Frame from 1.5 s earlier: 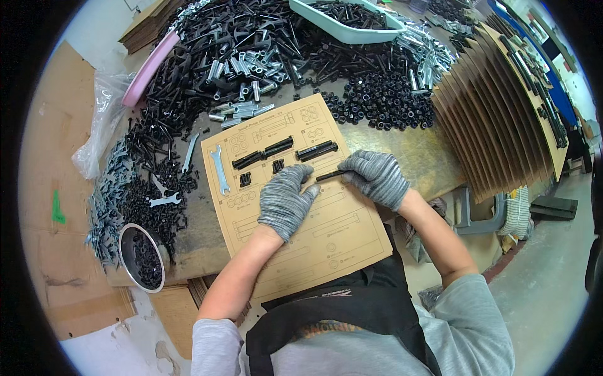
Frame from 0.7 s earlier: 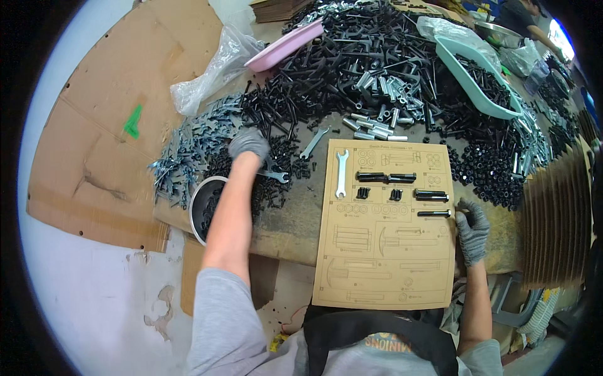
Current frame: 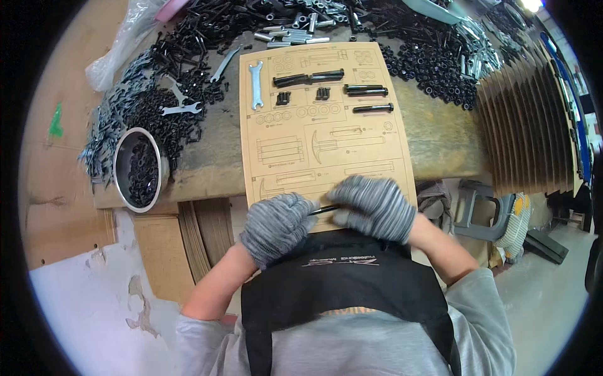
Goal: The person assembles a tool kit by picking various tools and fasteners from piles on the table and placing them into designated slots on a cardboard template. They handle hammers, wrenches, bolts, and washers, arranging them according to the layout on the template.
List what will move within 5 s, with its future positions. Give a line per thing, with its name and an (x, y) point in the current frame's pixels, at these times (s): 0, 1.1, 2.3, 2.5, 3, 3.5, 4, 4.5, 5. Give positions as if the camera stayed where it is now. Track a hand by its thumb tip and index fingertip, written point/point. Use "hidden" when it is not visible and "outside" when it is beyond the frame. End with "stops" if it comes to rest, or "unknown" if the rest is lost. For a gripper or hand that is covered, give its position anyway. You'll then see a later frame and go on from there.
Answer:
long black hex bolt: (324, 210) (314, 217) stops
silver metal sleeve: hidden (332, 25) (348, 130) stops
black T-handle pin: hidden hidden hidden hidden hidden hidden (328, 138) (343, 168) (337, 156)
black T-handle pin: hidden hidden hidden hidden hidden hidden (336, 147) (306, 157) (291, 190)
left hand: (309, 220)/(308, 203) (263, 97)/(264, 95) (229, 130)/(228, 128) (237, 128)/(234, 127) (233, 131)/(232, 130) (235, 123)/(234, 120) (291, 143)/(284, 119) (284, 167)/(282, 156) (270, 201)/(268, 189)
right hand: (342, 207)/(338, 195) (339, 26)/(336, 20) (361, 36)/(361, 37) (360, 7)/(365, 4) outside outside (359, 147)/(362, 141) (377, 167)/(378, 155) (372, 149)/(369, 148)

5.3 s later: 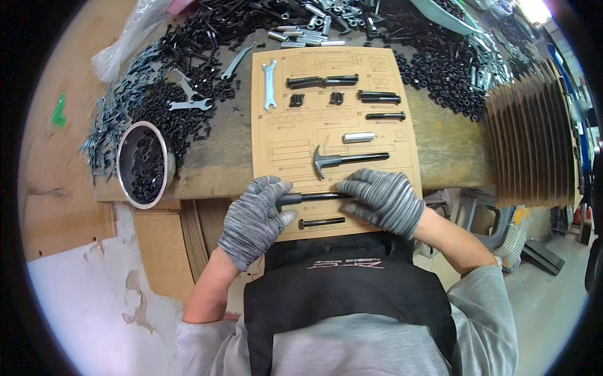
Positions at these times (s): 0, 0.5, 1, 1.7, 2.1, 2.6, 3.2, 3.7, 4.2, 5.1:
black T-handle pin: (347, 159) (347, 159) (349, 155) (357, 151) stops
black washer: hidden hidden hidden hidden hidden hidden hidden (292, 73) (299, 69) (304, 64)
left hand: (286, 212)/(284, 191) (276, 219)/(271, 193) (330, 176)/(325, 151) (253, 150)/(254, 135) (153, 174)/(150, 168) (148, 138)/(149, 136) (290, 63)/(290, 63) (290, 66)/(290, 59) (291, 59)/(290, 56) (294, 52)/(291, 60)
right hand: (351, 200)/(345, 185) (342, 198)/(335, 186) (383, 159)/(382, 150) (415, 139)/(414, 133) (432, 119)/(431, 116) (436, 120)/(435, 117) (373, 68)/(372, 65) (316, 71)/(316, 67) (310, 65)/(317, 63) (336, 48)/(336, 48)

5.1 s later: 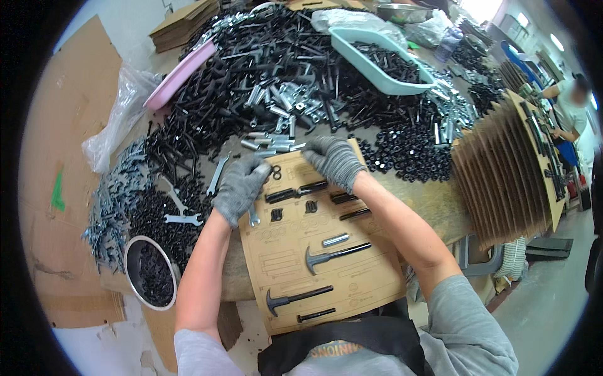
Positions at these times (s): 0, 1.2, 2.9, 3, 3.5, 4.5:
long black hex bolt: hidden (426, 194) (355, 266) (355, 266) (358, 270) (358, 270)
black washer: hidden hidden (301, 245) (306, 246) (292, 223) (268, 182)
dark gray washer: hidden hidden hidden hidden (326, 229) (306, 227)
left hand: (268, 168)/(266, 173) (418, 204)/(410, 199) (299, 252)/(299, 250) (303, 253)/(303, 251) (314, 244)/(312, 236) (266, 187)/(261, 177)
right hand: (305, 151)/(306, 149) (429, 208)/(426, 196) (374, 268)/(376, 256) (375, 268)/(376, 256) (335, 233)/(333, 225) (288, 175)/(285, 173)

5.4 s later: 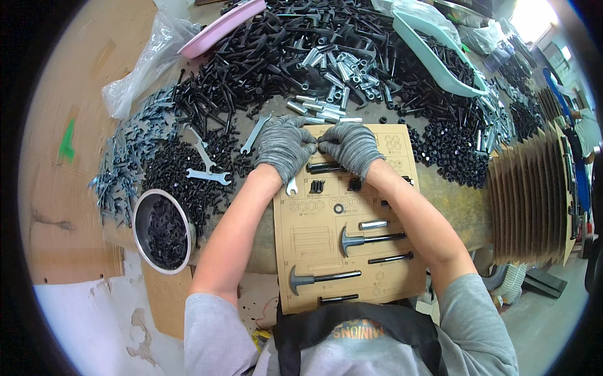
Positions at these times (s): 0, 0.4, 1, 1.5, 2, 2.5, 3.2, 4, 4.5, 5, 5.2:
dark gray washer: (338, 208) (338, 208) (338, 208) (338, 208) (338, 208) (348, 207) (358, 204) (370, 201) stops
dark gray washer: hidden hidden hidden hidden (342, 208) (342, 208) (341, 202) (350, 206) (356, 208) stops
left hand: (311, 149)/(309, 141) (153, 208)/(155, 198) (181, 219)/(174, 213) (261, 204)/(258, 203) (333, 205)/(327, 202) (325, 206)/(319, 198) (326, 215)/(325, 203) (331, 209)/(323, 204) (255, 298)/(263, 291) (231, 276)/(234, 269) (175, 251)/(178, 247)
right hand: (322, 144)/(325, 140) (407, 157)/(403, 155) (363, 195)/(360, 191) (365, 194)/(362, 187) (377, 217)/(377, 205) (360, 224)/(360, 203) (348, 227)/(346, 203) (356, 223)/(355, 204) (403, 209)/(399, 197) (390, 218)/(386, 209) (374, 221)/(370, 212)

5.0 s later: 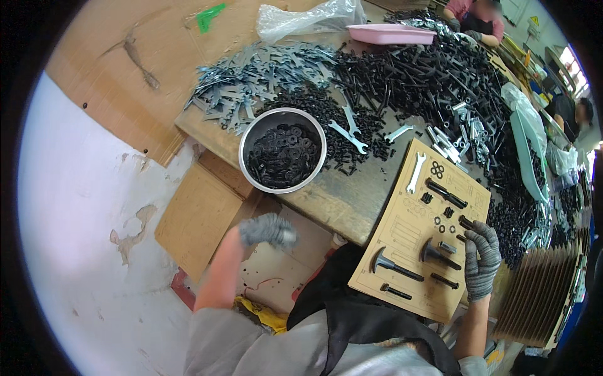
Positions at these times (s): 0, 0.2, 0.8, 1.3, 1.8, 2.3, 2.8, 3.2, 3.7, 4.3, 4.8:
dark gray washer: hidden hidden hidden hidden (407, 215) (425, 217) hidden hidden hidden (431, 217) (431, 217)
left hand: (290, 232)/(293, 228) (275, 176)/(275, 175) (256, 134)/(255, 131) (269, 143)/(268, 130) (405, 218)/(398, 208) (419, 224)/(417, 214) (424, 226)/(425, 218) (426, 229)/(425, 220) (427, 235)/(428, 225) (394, 191)/(395, 185) (335, 184)/(331, 179)
right hand: (469, 241)/(469, 234) (460, 238)/(459, 230) (473, 241)/(474, 235) (469, 241)/(468, 235) (435, 240)/(437, 229) (432, 239)/(435, 226) (442, 243)/(444, 230) (436, 242)/(439, 227) (443, 243)/(447, 230) (523, 225)/(523, 228) (534, 178)/(532, 170)

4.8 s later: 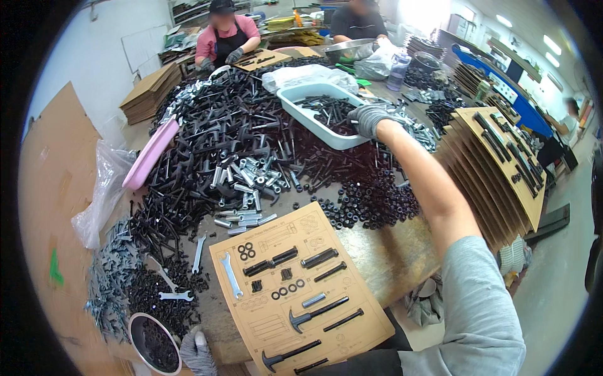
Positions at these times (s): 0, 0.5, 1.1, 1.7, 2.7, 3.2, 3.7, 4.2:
left hand: (200, 333)/(199, 327) (197, 345)/(198, 338) (257, 337)/(255, 330) (229, 339)/(226, 336) (247, 344)/(244, 337) (258, 325)/(256, 316) (467, 366)/(489, 338) (387, 272)/(380, 242)
right hand: (360, 122)/(353, 118) (367, 112)/(362, 105) (374, 266)/(367, 259) (347, 120)/(347, 110) (294, 344)/(296, 339) (404, 257)/(400, 251) (376, 235)/(373, 214) (400, 263)/(396, 240)

